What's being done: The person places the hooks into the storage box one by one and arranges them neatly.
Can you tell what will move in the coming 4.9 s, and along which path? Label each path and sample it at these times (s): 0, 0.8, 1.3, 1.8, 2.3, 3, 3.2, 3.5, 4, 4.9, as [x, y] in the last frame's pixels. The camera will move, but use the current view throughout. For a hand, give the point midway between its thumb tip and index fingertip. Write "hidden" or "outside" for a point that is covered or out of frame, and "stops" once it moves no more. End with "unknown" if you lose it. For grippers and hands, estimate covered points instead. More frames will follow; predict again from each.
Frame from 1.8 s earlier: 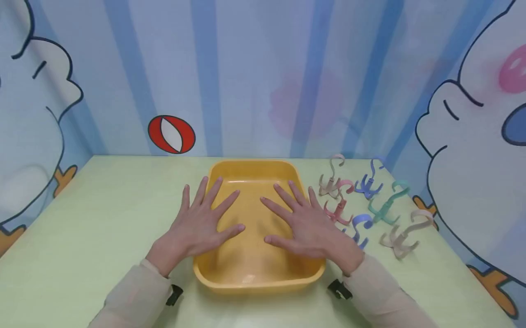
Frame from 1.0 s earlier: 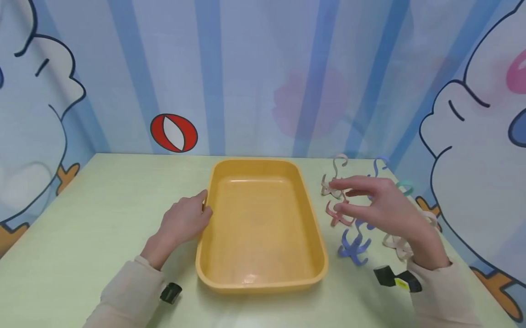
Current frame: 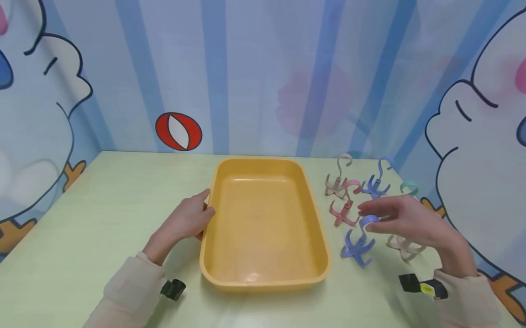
blue plastic claw hook: [360, 244] [360, 244] [360, 244] [359, 242] [357, 238] [352, 230] [351, 226] [348, 223] [343, 220] [329, 213]
right hand: [353, 214] [351, 217] [350, 219] [350, 216] [350, 211] [346, 202] [345, 198] [342, 192] [338, 188] [326, 182]

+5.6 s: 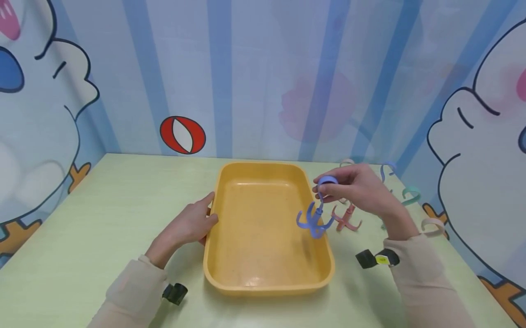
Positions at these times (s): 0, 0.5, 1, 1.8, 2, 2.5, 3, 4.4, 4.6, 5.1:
blue plastic claw hook: [316, 215] [309, 213] [302, 213] [296, 211] [294, 211] [287, 209] [279, 205] [262, 200] [260, 199] [257, 199]
right hand: [313, 185] [306, 183] [298, 184] [292, 184] [289, 184] [282, 182] [273, 180] [256, 176] [254, 175] [252, 175]

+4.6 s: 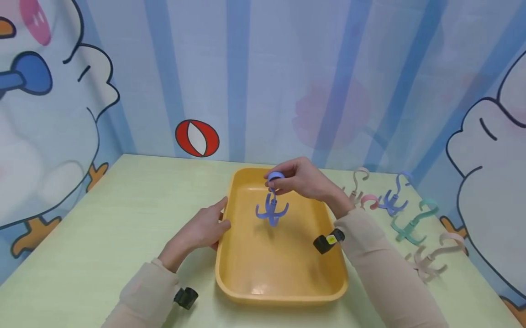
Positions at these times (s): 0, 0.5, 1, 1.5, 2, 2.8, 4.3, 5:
blue plastic claw hook: [273, 205] [270, 205] [268, 205] [265, 202] [263, 202] [262, 201] [256, 197] [254, 195]
right hand: [268, 180] [265, 180] [263, 179] [260, 177] [259, 177] [257, 177] [251, 174] [250, 171]

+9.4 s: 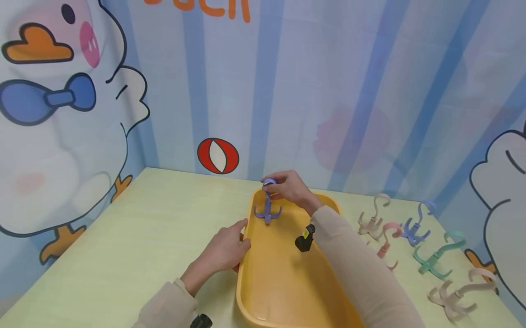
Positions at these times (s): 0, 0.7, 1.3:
right hand: [262, 184] [265, 185] [277, 185]

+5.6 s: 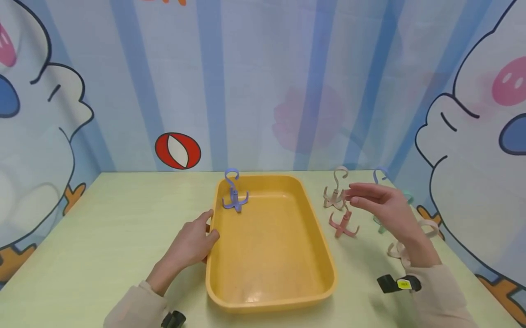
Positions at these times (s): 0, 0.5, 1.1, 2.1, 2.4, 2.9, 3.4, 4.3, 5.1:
right hand: [343, 192] [366, 189] [382, 190] [403, 196] [407, 199] [406, 206] [404, 215] [401, 215] [398, 211]

